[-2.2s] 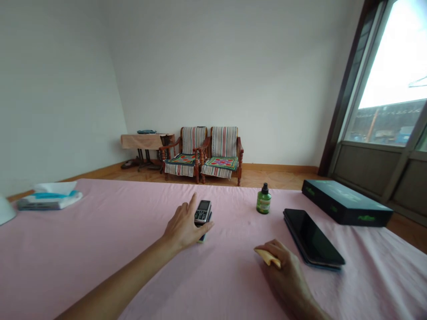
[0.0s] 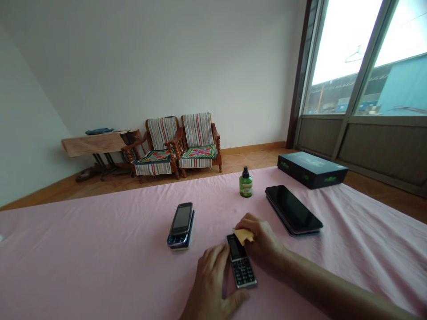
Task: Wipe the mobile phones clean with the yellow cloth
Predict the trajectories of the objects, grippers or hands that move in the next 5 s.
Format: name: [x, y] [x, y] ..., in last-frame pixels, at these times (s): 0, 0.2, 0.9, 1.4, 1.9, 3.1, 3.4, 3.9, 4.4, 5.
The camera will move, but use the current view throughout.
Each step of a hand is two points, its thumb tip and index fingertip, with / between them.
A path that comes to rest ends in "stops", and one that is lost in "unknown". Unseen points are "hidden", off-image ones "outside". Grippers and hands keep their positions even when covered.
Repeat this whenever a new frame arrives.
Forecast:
yellow cloth: [244, 236] [245, 247] [244, 242] [237, 245] [241, 243] [255, 264] [244, 272] [245, 274] [248, 272] [254, 261]
right hand: [247, 239]/[235, 237] [243, 246]/[235, 250] [250, 244]/[237, 243] [242, 244]/[232, 249] [245, 242]/[235, 248] [260, 267]/[244, 269] [253, 275]/[235, 273] [249, 272]/[236, 278] [248, 271]/[237, 278] [260, 265]/[246, 269]

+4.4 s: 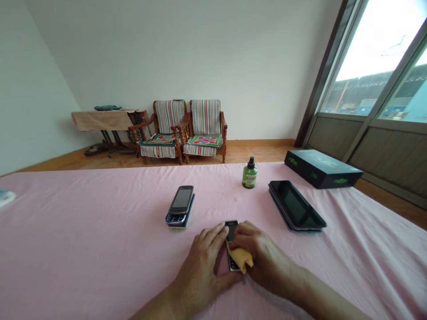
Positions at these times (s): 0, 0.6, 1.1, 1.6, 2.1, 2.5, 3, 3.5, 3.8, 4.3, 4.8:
black and silver keypad phone: [233, 244] [236, 246] [232, 235] [236, 246] [236, 247] [235, 246] [237, 249] [237, 248] [237, 247] stops
yellow cloth: [241, 258] [248, 249] [234, 260] [257, 239] [246, 240] [250, 251] [234, 230] [254, 261] [255, 254] [242, 259] [245, 258]
left hand: [238, 277]/[233, 231] [239, 278]/[233, 229] [236, 273]/[234, 232] [240, 280]/[230, 229] [240, 281]/[229, 229] [239, 279]/[229, 229] [239, 279]/[226, 217] [246, 289]/[231, 228] stops
right hand: [241, 256]/[230, 261] [255, 253]/[239, 255] [236, 257]/[227, 258] [262, 242]/[251, 242] [246, 240]/[234, 238] [249, 251]/[237, 254] [236, 227]/[224, 228] [249, 262]/[236, 262] [261, 260]/[242, 252] [246, 260]/[230, 259] [250, 259]/[233, 259]

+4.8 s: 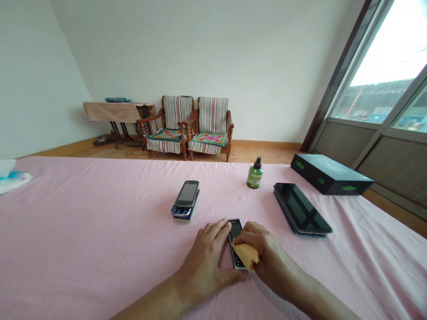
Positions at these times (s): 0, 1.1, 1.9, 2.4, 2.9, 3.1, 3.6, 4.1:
yellow cloth: [247, 255] [250, 254] [251, 258] [243, 262] [257, 255] [261, 244] [257, 254] [257, 250]
left hand: [247, 283]/[236, 226] [242, 283]/[233, 226] [243, 282]/[232, 225] [240, 278]/[234, 226] [245, 282]/[234, 226] stops
right hand: [252, 256]/[235, 255] [250, 254]/[239, 261] [253, 258]/[239, 264] [248, 262]/[233, 263] [263, 259]/[245, 256] [266, 248]/[250, 244] [263, 266]/[245, 253] [254, 246]/[245, 256]

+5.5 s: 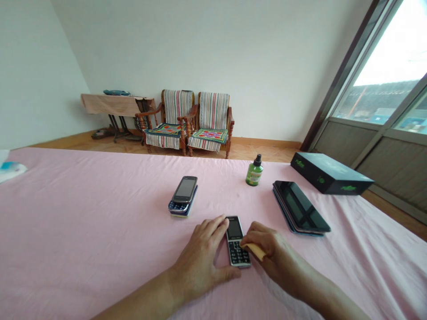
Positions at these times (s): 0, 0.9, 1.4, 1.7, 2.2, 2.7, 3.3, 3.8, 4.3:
yellow cloth: [255, 251] [255, 246] [259, 252] [255, 254] [242, 256] [260, 254] [260, 255] [257, 247] [258, 233]
right hand: [252, 248]/[246, 261] [250, 243]/[240, 250] [252, 247]/[244, 257] [248, 247]/[242, 261] [241, 254]/[228, 261] [261, 253]/[248, 260] [254, 255]/[242, 264] [253, 246]/[243, 254] [253, 228]/[245, 230]

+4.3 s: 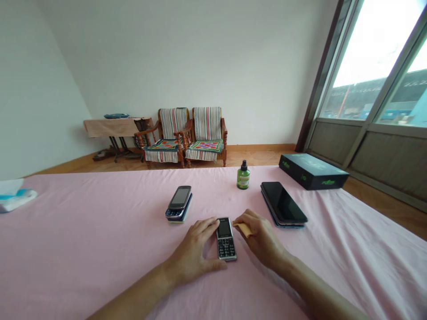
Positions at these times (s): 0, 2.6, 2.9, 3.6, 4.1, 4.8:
yellow cloth: [244, 229] hidden [244, 231] [244, 239] [239, 250] [243, 247]

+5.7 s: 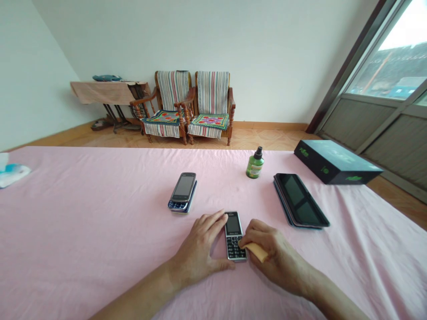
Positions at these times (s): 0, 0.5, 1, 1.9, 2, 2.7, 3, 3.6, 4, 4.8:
yellow cloth: [256, 251] [258, 270] [255, 248] [242, 252] [239, 253] [253, 252] [260, 243] [252, 246] [256, 247] [240, 242]
right hand: [253, 251]/[239, 257] [257, 266]/[242, 277] [250, 247]/[241, 251] [236, 246]/[228, 255] [235, 247]/[226, 254] [251, 248]/[239, 256] [256, 238]/[247, 246] [249, 243]/[240, 251] [254, 242]/[244, 247] [240, 240]/[230, 247]

